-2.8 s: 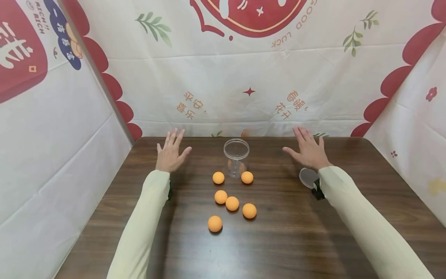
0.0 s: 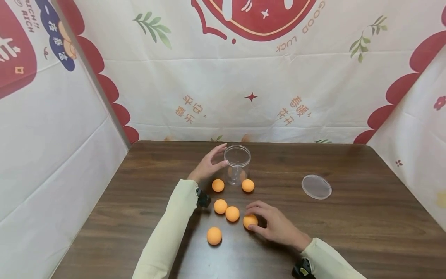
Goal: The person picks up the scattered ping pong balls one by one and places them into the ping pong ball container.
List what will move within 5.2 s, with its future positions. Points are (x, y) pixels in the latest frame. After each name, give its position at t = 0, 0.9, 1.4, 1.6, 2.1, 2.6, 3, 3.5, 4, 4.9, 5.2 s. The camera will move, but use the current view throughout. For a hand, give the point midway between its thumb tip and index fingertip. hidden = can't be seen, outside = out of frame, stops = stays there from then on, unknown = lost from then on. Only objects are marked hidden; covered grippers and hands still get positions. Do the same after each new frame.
orange ping pong ball: (250, 222) (250, 223) (250, 223) (250, 223) (251, 223) (253, 217) (259, 199) (262, 176) (257, 161) (244, 152) (239, 152)
right hand: (254, 221) (253, 224) (253, 224) (253, 223) (253, 224) (256, 219) (263, 204) (267, 179) (261, 166) (249, 156) (244, 156)

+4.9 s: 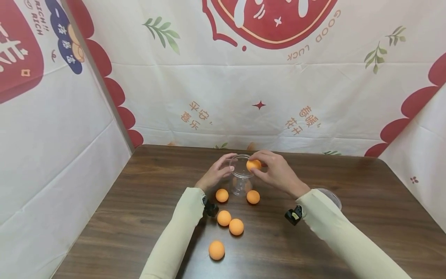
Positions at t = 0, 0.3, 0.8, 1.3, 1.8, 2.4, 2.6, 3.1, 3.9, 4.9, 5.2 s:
orange ping pong ball: (254, 165) (248, 166) (247, 168) (249, 187) stops
right hand: (256, 166) (251, 166) (250, 168) (250, 169) (252, 171) (259, 185) (259, 189) (258, 195) (257, 200) (258, 199) (260, 195)

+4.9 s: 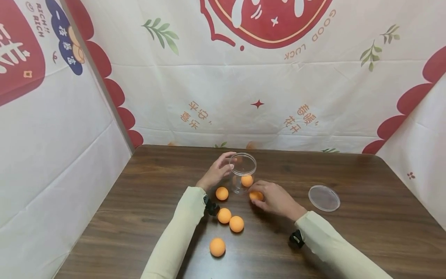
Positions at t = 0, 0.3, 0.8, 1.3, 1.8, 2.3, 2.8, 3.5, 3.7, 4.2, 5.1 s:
orange ping pong ball: (256, 196) (258, 193) (260, 184) (262, 172) (256, 164) (252, 163) (249, 164) (237, 182) stops
right hand: (257, 196) (260, 192) (262, 184) (263, 172) (257, 164) (253, 163) (251, 163) (251, 165) (251, 165) (254, 166) (256, 193)

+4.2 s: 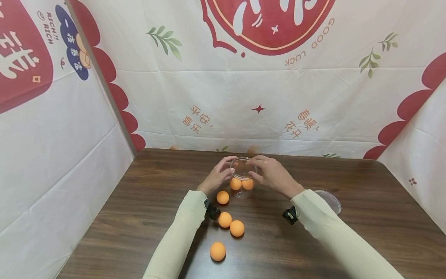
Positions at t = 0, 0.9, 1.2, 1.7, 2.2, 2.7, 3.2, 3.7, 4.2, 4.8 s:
orange ping pong ball: (237, 229) (237, 229) (237, 229) (237, 229) (238, 229) (242, 234) (248, 224) (252, 209) (255, 181) (251, 169)
right hand: (254, 170) (256, 196) (251, 209) (245, 225) (242, 230) (242, 236) (248, 225) (252, 209) (255, 179) (252, 167)

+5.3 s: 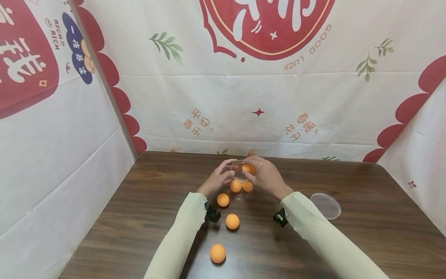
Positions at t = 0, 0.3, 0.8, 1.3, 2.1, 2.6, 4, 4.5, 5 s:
orange ping pong ball: (249, 170) (249, 172) (243, 186) stops
left hand: (243, 166) (243, 166) (243, 166) (242, 167) (242, 167) (243, 166) (242, 168) (236, 180) (233, 191)
right hand: (250, 168) (250, 169) (250, 169) (253, 167) (256, 170) (256, 170) (258, 170) stops

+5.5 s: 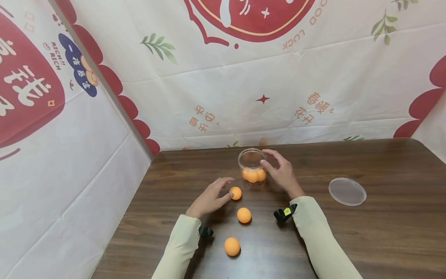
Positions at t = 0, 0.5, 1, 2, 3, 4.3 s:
orange ping pong ball: (236, 193) (236, 195) (235, 197) (228, 190) (233, 162) (246, 157)
left hand: (241, 187) (247, 194) (246, 197) (240, 191) (242, 162) (255, 155)

